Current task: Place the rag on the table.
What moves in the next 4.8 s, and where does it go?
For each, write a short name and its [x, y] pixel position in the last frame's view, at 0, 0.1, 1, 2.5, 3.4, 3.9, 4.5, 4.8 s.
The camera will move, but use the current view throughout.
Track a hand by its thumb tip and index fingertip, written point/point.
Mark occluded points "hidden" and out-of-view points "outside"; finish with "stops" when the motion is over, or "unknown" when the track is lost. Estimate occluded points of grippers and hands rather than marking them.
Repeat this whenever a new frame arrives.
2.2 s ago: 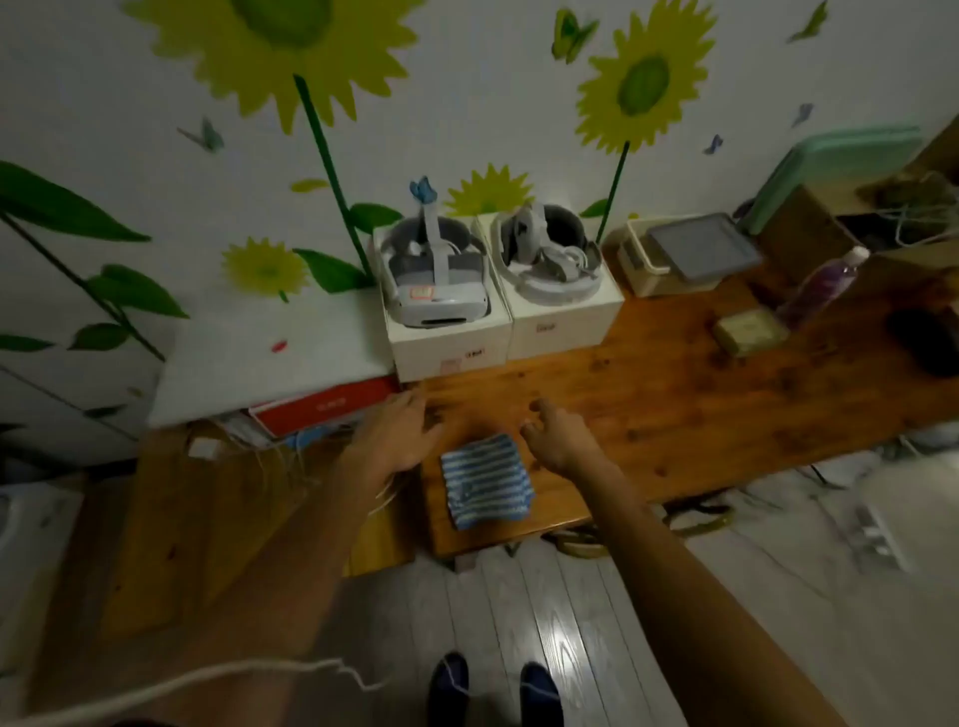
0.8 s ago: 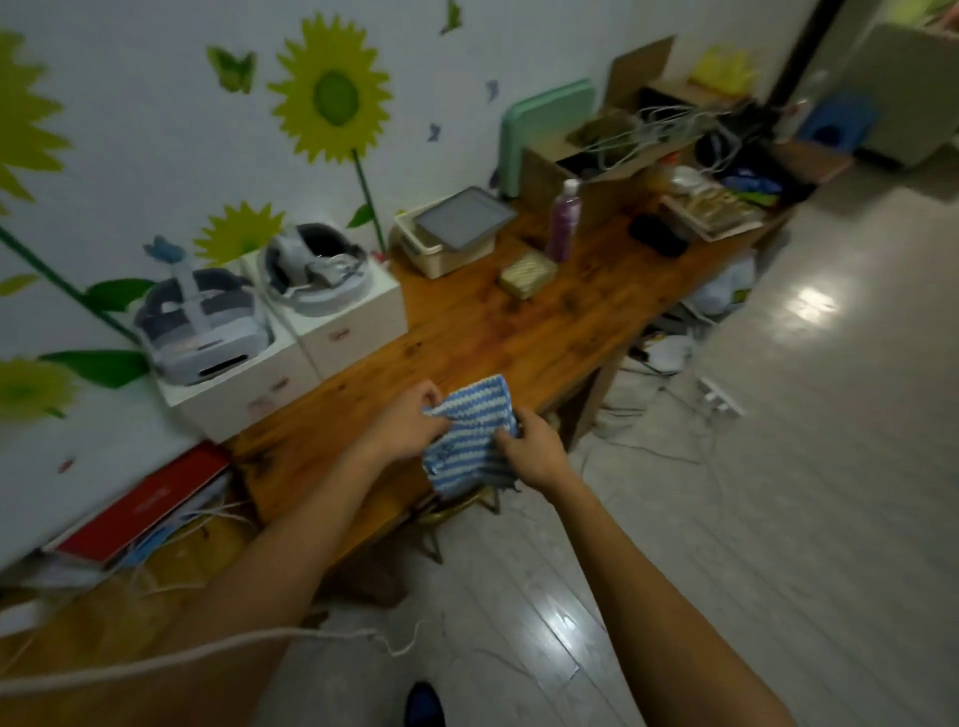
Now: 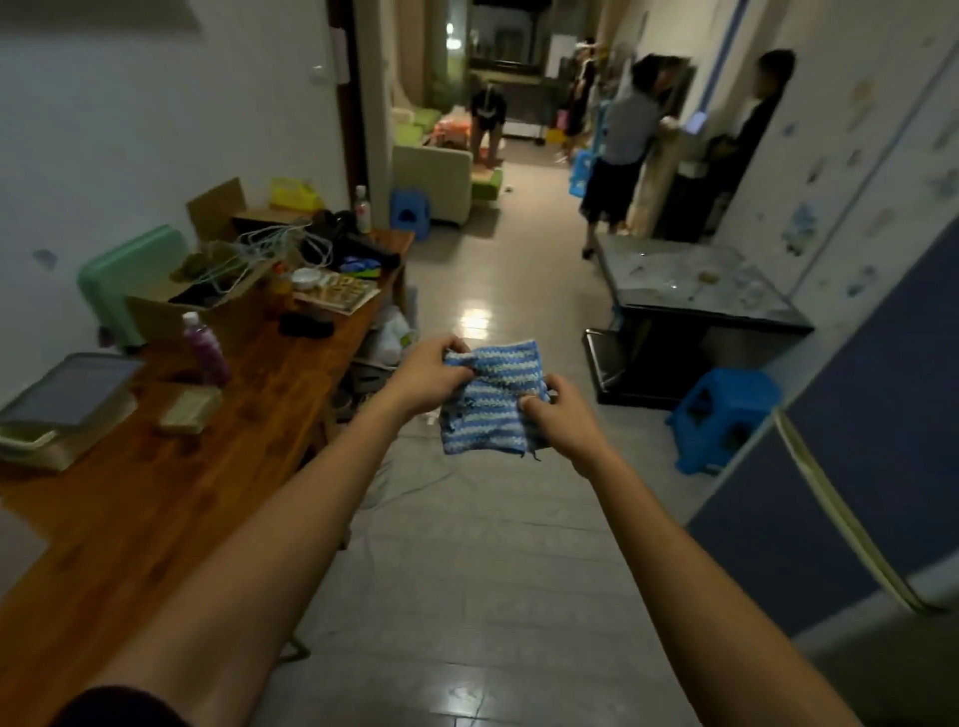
blue and white striped rag: [493, 397] [526, 397] [759, 391] [738, 238] [784, 233] [816, 252] [802, 293] [794, 308]
left hand: [472, 375]/[466, 366] [506, 372]/[502, 361] [751, 345]/[743, 333] [734, 215]/[727, 213] [785, 215]/[784, 215] [812, 240]/[812, 242] [801, 283]/[802, 284] [794, 296]/[794, 300]
right hand: [523, 401]/[525, 396] [554, 402]/[558, 394] [804, 398]/[797, 396] [755, 239]/[752, 244] [799, 232]/[798, 234] [831, 252]/[829, 253] [811, 296]/[813, 293] [802, 309]/[802, 311]

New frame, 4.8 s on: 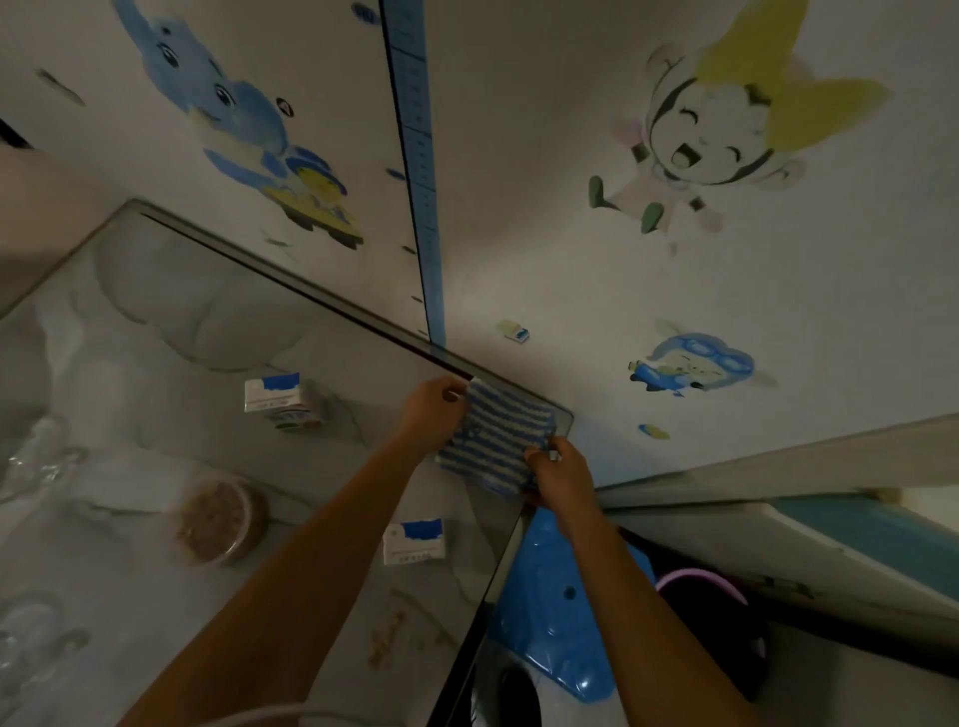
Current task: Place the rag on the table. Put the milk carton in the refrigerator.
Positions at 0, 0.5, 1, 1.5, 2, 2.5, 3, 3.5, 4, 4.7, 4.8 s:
small white and blue milk carton: [414, 541] [414, 541] [414, 541] [418, 537] [422, 533] [539, 578] outside outside hidden hidden hidden
left hand: [464, 398]/[467, 395] [459, 407]/[449, 406] [461, 434]/[440, 418] [422, 621]/[381, 516] [402, 575]/[398, 527] [547, 677]/[533, 607] outside unknown
right hand: [527, 450]/[529, 445] [526, 455]/[548, 463] [499, 472]/[506, 451] [442, 594]/[437, 545] [434, 569]/[432, 534] [576, 655]/[582, 592] outside unknown

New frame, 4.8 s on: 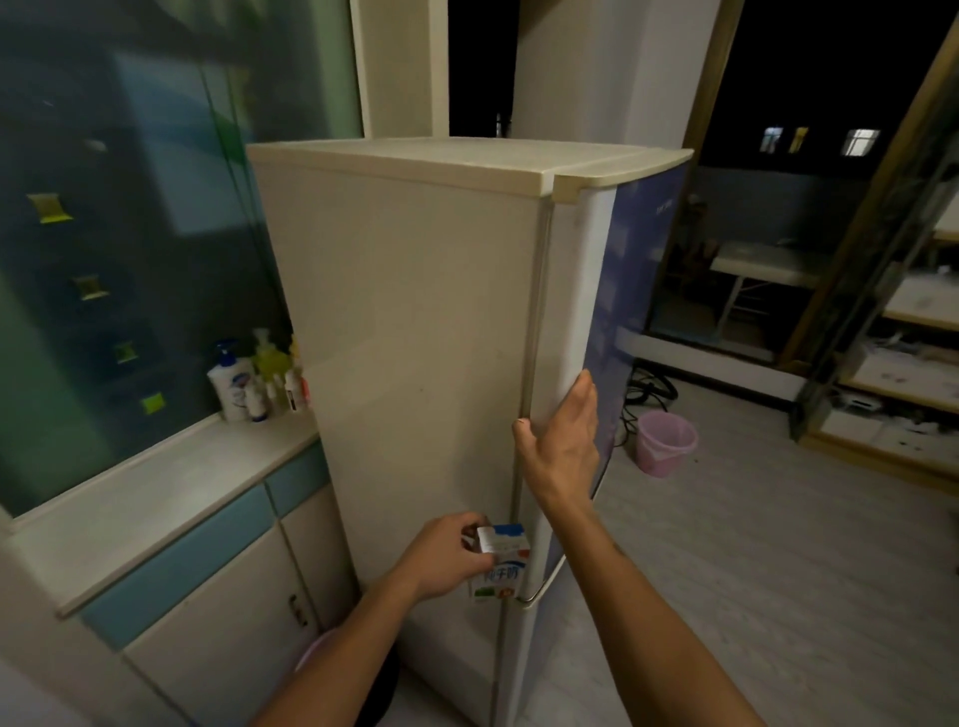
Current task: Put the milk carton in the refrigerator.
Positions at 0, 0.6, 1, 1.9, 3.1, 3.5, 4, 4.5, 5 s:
small white and blue milk carton: [501, 561] [572, 574] [653, 582] [660, 475] [637, 456] [632, 451] [632, 451] [632, 451] hidden
blue upper refrigerator door: [611, 345] [727, 392] [761, 385] [782, 364] [782, 364] [782, 364] [782, 364] [782, 364] hidden
left hand: [494, 563]/[493, 541] [582, 582]/[568, 559] [664, 581]/[654, 556] [678, 465]/[674, 449] [628, 441]/[629, 434] [625, 436]/[618, 426] [620, 472]/[596, 452] [554, 542]/[537, 545] outside
right hand: [524, 418]/[587, 371] [763, 473]/[808, 440] [844, 474]/[882, 443] [683, 471]/[681, 437] [641, 452]/[644, 445] [638, 437]/[644, 432] [632, 465]/[629, 451] [576, 525]/[567, 513] outside

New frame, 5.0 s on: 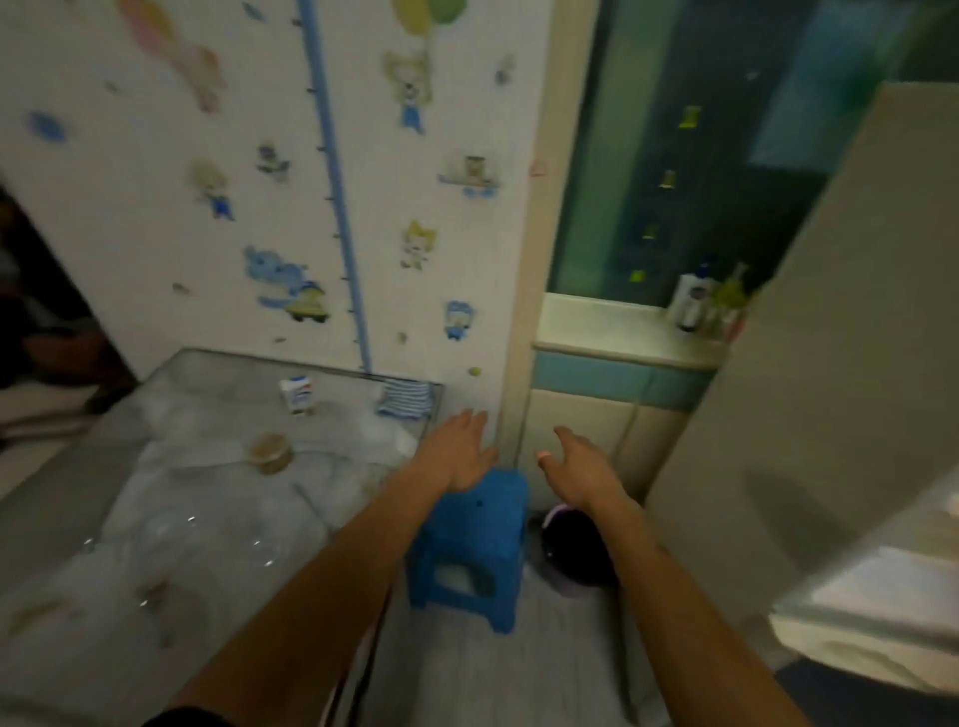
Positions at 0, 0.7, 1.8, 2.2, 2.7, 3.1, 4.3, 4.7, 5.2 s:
small white and blue milk carton: [297, 394] [297, 394] [297, 394] [297, 392] [302, 384] [342, 352] [684, 470] [856, 611] outside
left hand: [498, 445]/[479, 409] [321, 422]/[292, 406] [286, 380]/[260, 365] [290, 392]/[278, 379] [295, 380]/[288, 372] [334, 348]/[328, 335] [680, 451]/[688, 441] [878, 587]/[899, 577] outside
right hand: [540, 455]/[559, 431] [372, 399]/[381, 374] [303, 375]/[307, 361] [299, 389]/[298, 374] [308, 377]/[307, 370] [346, 343]/[347, 335] [705, 458]/[720, 447] [899, 606]/[926, 596] outside

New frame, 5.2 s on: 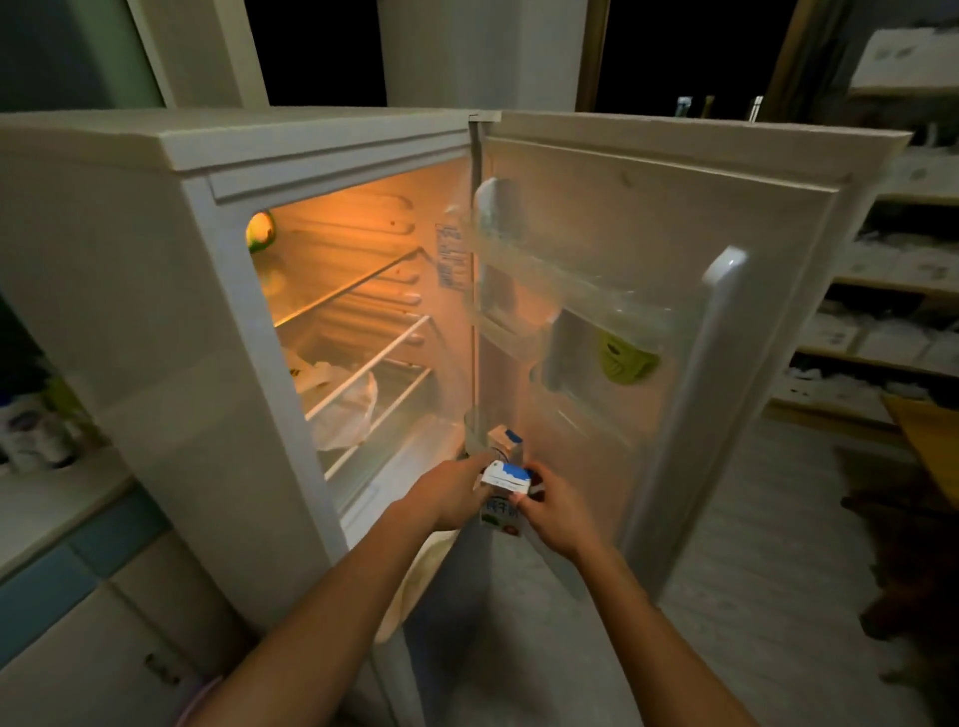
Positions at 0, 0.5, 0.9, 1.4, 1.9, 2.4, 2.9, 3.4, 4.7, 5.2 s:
small white and blue milk carton: [503, 495] [538, 465] [544, 475] [543, 491] [527, 465] [527, 465] [527, 465] [527, 465] hidden hidden
blue upper refrigerator door: [629, 352] [629, 352] [629, 352] [629, 352] [629, 352] [629, 352] [629, 352] [630, 350] [453, 383] [387, 341]
left hand: [497, 484]/[502, 459] [525, 441]/[525, 435] [523, 444]/[519, 438] [519, 461]/[518, 447] [487, 438]/[488, 429] [435, 478]/[415, 446] [416, 528]/[392, 487] [437, 575]/[418, 521] [253, 667]/[239, 623] [93, 725]/[88, 697]
right hand: [511, 497]/[512, 474] [542, 453]/[538, 440] [541, 459]/[544, 449] [533, 475]/[542, 462] [512, 441]/[519, 440] [471, 478]/[480, 454] [477, 522]/[491, 494] [642, 514]/[663, 503] [402, 494]/[471, 441] [283, 468]/[365, 426]

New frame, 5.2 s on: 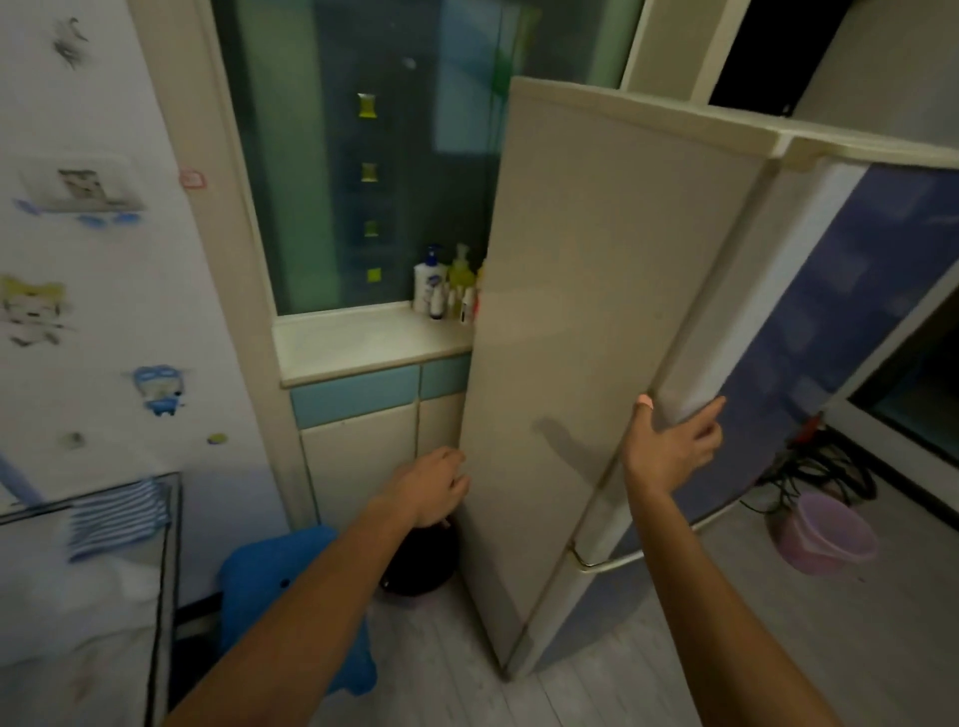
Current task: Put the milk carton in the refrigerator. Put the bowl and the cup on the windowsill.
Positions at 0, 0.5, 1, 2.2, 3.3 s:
left hand: [467, 476]/[459, 459] [485, 475]/[472, 459] [295, 528]/[254, 509] outside outside
right hand: [648, 397]/[722, 402] [544, 475]/[552, 454] [360, 490]/[368, 459] outside outside

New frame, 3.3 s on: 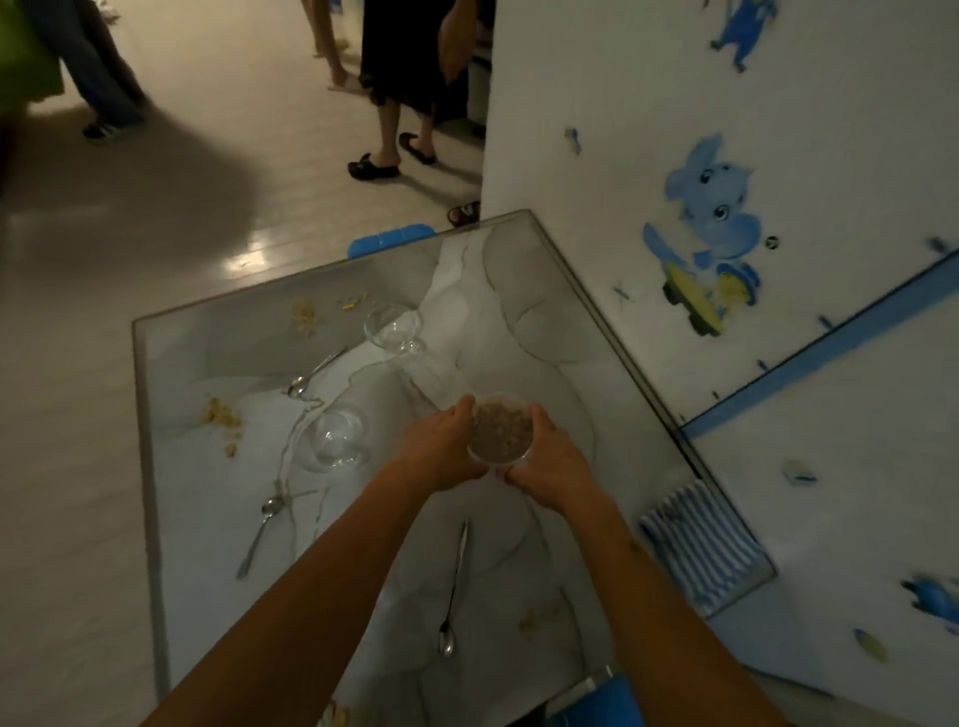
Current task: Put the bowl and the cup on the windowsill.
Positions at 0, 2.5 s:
clear round bowl of brown food: [499, 432] outside
left hand: [487, 469]/[471, 394] outside

